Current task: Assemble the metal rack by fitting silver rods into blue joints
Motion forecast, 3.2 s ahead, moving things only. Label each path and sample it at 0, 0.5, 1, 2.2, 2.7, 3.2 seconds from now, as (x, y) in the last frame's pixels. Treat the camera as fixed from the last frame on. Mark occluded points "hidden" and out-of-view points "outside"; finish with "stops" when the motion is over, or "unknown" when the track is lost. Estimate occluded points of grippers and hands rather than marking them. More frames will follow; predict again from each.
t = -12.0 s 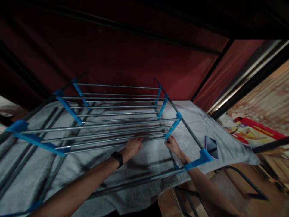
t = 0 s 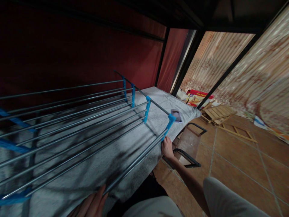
metal rack with blue joints: (88, 133) (88, 133) (95, 137) (87, 148) (73, 159) (73, 159)
silver metal rod: hidden hidden (123, 176) (117, 185) (114, 181) (112, 180)

